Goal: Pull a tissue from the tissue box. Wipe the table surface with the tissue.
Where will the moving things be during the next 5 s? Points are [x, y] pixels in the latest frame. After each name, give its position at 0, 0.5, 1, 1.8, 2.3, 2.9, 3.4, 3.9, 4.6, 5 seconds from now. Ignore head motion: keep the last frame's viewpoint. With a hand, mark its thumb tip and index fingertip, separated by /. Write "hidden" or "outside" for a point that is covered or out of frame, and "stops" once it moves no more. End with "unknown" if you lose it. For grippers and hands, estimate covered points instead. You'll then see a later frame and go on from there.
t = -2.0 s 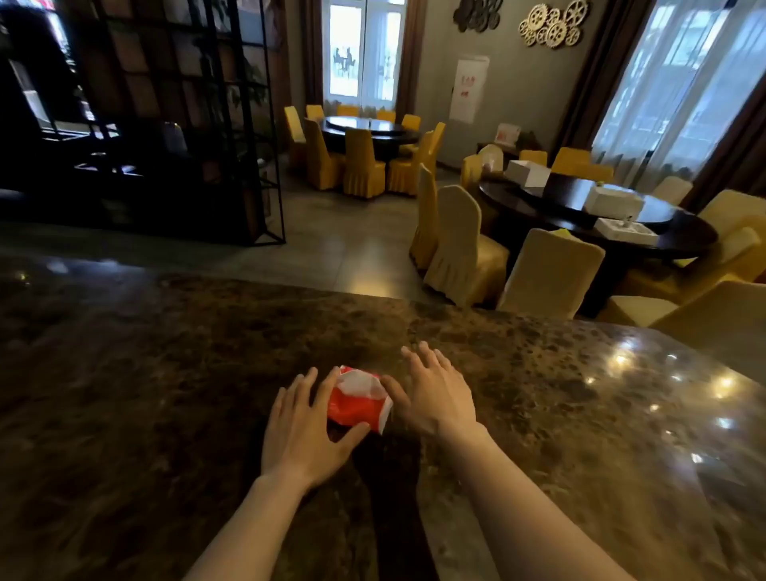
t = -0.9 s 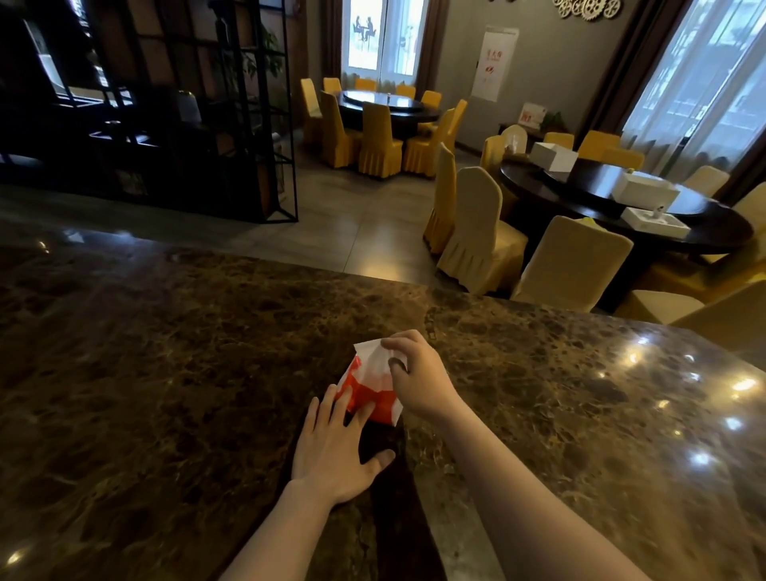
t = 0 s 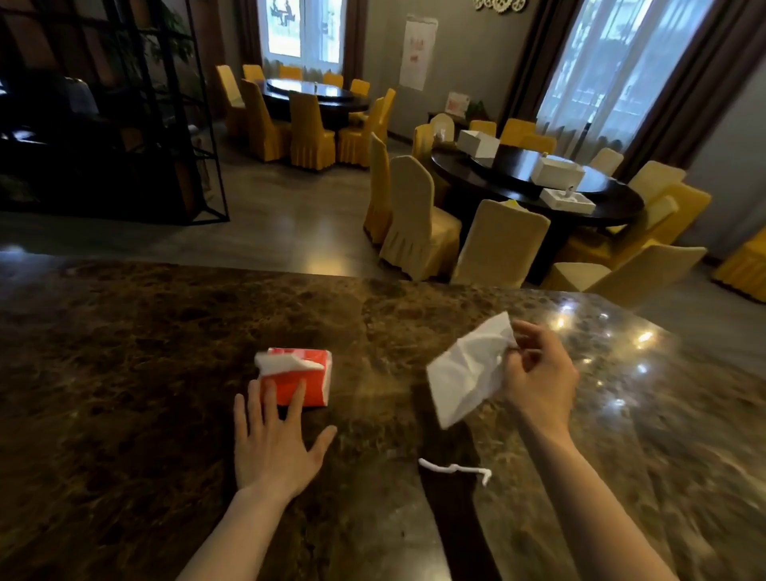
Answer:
white paper tissue: [469, 369] [460, 477] [449, 469] [495, 455] [483, 462] [534, 443] [533, 443] [528, 449] [476, 454] [520, 456]
left hand: [334, 422]/[298, 379] [415, 497]/[389, 425] [422, 505]/[382, 422] [425, 517]/[368, 420] stops
right hand: [509, 348]/[514, 321] [450, 467]/[439, 437] [430, 492]/[422, 458] [487, 471]/[476, 452] [495, 482]/[477, 485] [545, 468]/[524, 457] [512, 467]/[515, 425] [490, 475]/[506, 435] [449, 494]/[451, 444] [445, 480]/[495, 440]

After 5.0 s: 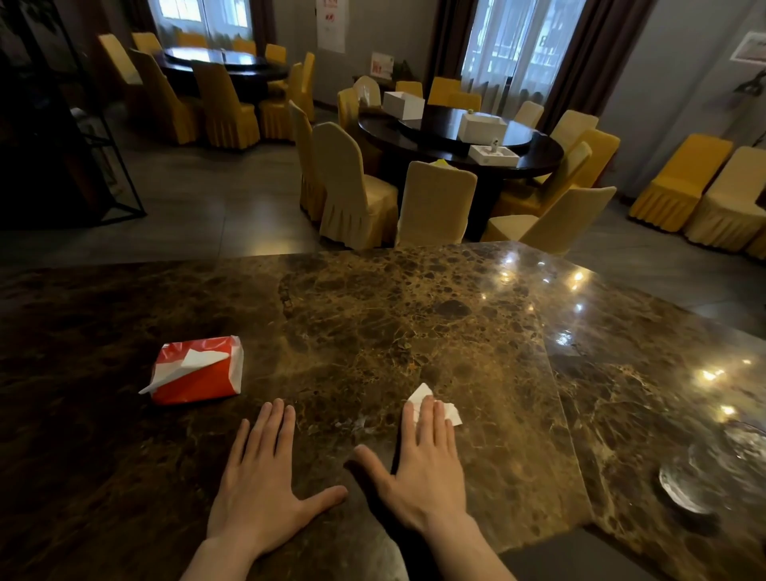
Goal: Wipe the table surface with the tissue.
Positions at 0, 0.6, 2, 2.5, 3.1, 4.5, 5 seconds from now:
white paper tissue: [431, 406] [389, 419] [389, 406] [423, 398] [365, 402] [400, 420] [395, 416]
right hand: [361, 445]/[415, 395] [343, 462]/[370, 409] [356, 431]/[366, 399] [389, 417]/[402, 388] [361, 428]/[352, 395] [385, 467]/[374, 419] [391, 453]/[376, 412]

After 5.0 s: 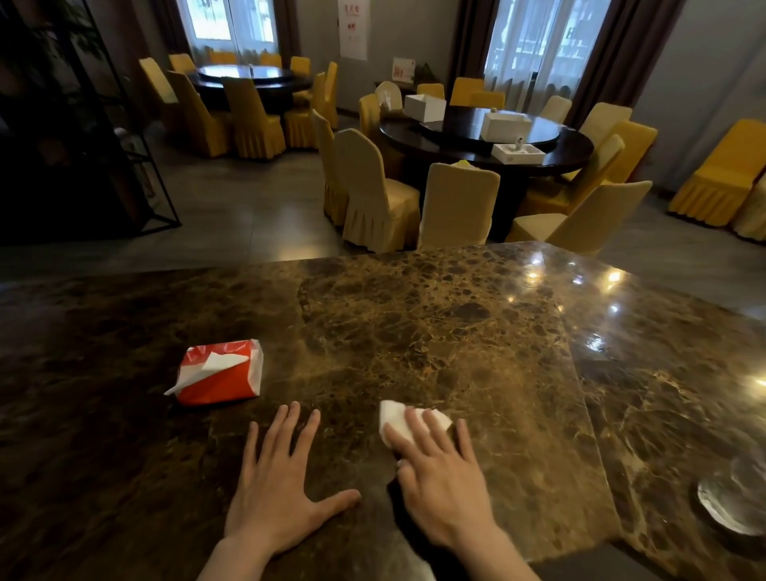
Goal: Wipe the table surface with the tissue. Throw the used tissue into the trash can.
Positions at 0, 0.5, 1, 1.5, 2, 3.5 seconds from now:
white paper tissue: [409, 420] [440, 415] [457, 414] [447, 430] [372, 429] outside
left hand: [359, 490]/[314, 403] [358, 490]/[311, 402] [358, 489]/[312, 401] [356, 490]/[311, 405] [341, 496]/[297, 412] [230, 556]/[185, 481]
right hand: [405, 458]/[391, 416] [441, 449]/[426, 410] [452, 447]/[441, 406] [445, 461]/[423, 427] [384, 456]/[367, 437] outside

